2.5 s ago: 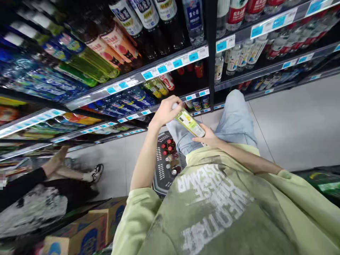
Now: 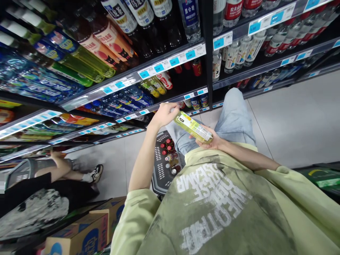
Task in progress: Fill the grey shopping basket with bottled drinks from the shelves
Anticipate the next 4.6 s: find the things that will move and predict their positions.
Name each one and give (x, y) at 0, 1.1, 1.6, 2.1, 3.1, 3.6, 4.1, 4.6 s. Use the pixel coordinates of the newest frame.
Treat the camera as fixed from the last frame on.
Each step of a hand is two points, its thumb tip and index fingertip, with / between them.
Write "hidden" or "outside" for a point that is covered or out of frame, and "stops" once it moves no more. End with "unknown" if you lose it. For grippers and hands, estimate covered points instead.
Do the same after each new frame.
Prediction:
yellow lemon drink bottle: (192, 127) (195, 131) (180, 142) (164, 159) (184, 173) (183, 173) (182, 172) (179, 172)
left hand: (178, 109)/(174, 115) (183, 111)/(175, 117) (166, 134)/(162, 136) (154, 156)/(151, 159) (183, 174)/(179, 174) (181, 175)/(180, 175) (185, 172)/(182, 172) (178, 172)/(177, 170)
right hand: (199, 124)/(191, 136) (199, 126)/(193, 140) (189, 141)/(187, 146) (190, 145)/(189, 147) (190, 143)/(189, 147) (190, 143)/(189, 147) (191, 142)/(188, 147) (188, 143)/(187, 147)

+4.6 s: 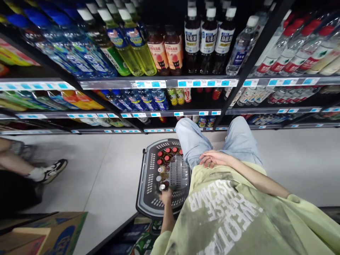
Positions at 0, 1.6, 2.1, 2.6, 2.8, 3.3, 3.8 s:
red and white drink bottle: (188, 95) (190, 97) (192, 101) (195, 106) (200, 108) (213, 138) (210, 147)
left hand: (171, 188)/(169, 186) (191, 94)/(188, 94) unknown

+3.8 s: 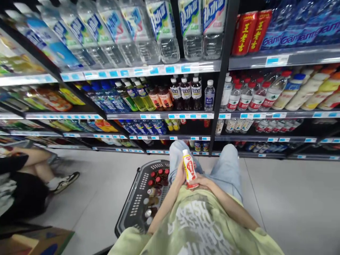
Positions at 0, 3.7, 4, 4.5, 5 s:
red and white drink bottle: (190, 171) (189, 168) (188, 175) (189, 173) (186, 177)
left hand: (186, 155)/(191, 160) (190, 166)/(186, 153) (186, 165)/(189, 158) (181, 159)/(187, 159) (178, 165)/(180, 165)
right hand: (188, 185)/(188, 181) (187, 171)/(188, 168) (188, 175)/(189, 179) (188, 175)/(190, 170) (186, 183)/(187, 177)

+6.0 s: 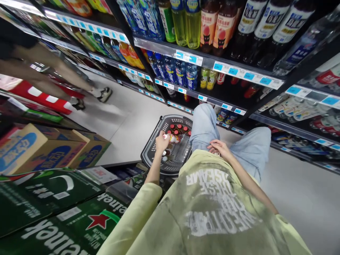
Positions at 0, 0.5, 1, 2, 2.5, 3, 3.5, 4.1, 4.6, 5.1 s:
yellow lemon drink bottle: (212, 79) (212, 79) (212, 79) (212, 79) (210, 81) (209, 82) (225, 97) (195, 132) (182, 140) (195, 144)
left hand: (169, 134)/(166, 136) (172, 142)/(170, 142) (176, 137)/(174, 136) (188, 127)/(188, 129) (208, 129)/(209, 131) (207, 129)/(208, 131) (202, 125)/(204, 121) (192, 130)/(181, 124) (180, 132)/(169, 129) (184, 124)/(181, 127)
right hand: (210, 143)/(210, 144) (213, 142)/(213, 145) (210, 139)/(211, 143) (207, 136)/(209, 139) unknown

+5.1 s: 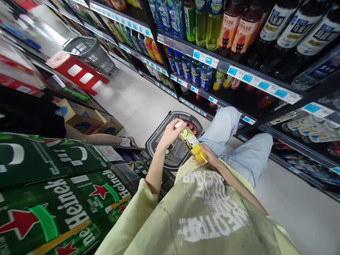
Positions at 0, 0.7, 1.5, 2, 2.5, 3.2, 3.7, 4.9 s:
yellow lemon drink bottle: (192, 145) (175, 142) (171, 154) hidden hidden (177, 150) stops
yellow lemon drink bottle: (218, 81) (218, 81) (218, 81) (218, 81) (218, 81) (215, 82) hidden (219, 126)
left hand: (186, 124)/(184, 126) (173, 136)/(170, 136) (171, 156)/(172, 154) unknown
right hand: (199, 145)/(193, 151) (195, 152)/(194, 147) (191, 147)/(191, 145) (188, 145)/(189, 144) (189, 144)/(190, 143) (199, 139)/(194, 141) (199, 141)/(195, 141) (225, 132)/(211, 135)

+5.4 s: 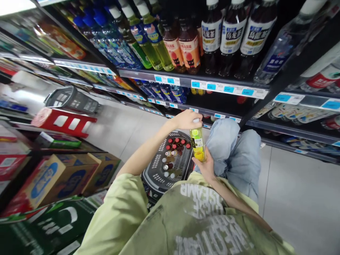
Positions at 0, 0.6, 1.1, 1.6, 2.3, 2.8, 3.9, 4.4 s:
yellow lemon drink bottle: (197, 142) (188, 149) (167, 160) (171, 180) (172, 176) (173, 173) hidden hidden
left hand: (199, 124)/(198, 126) (189, 128)/(185, 133) (161, 151)/(161, 155) (171, 178)/(171, 175) unknown
right hand: (192, 157)/(200, 145) (195, 163)/(193, 161) (190, 164)/(188, 155) (189, 164)/(188, 161) (187, 162)/(187, 160) (183, 161)/(182, 160) (194, 152)/(189, 155) (199, 148)/(194, 150)

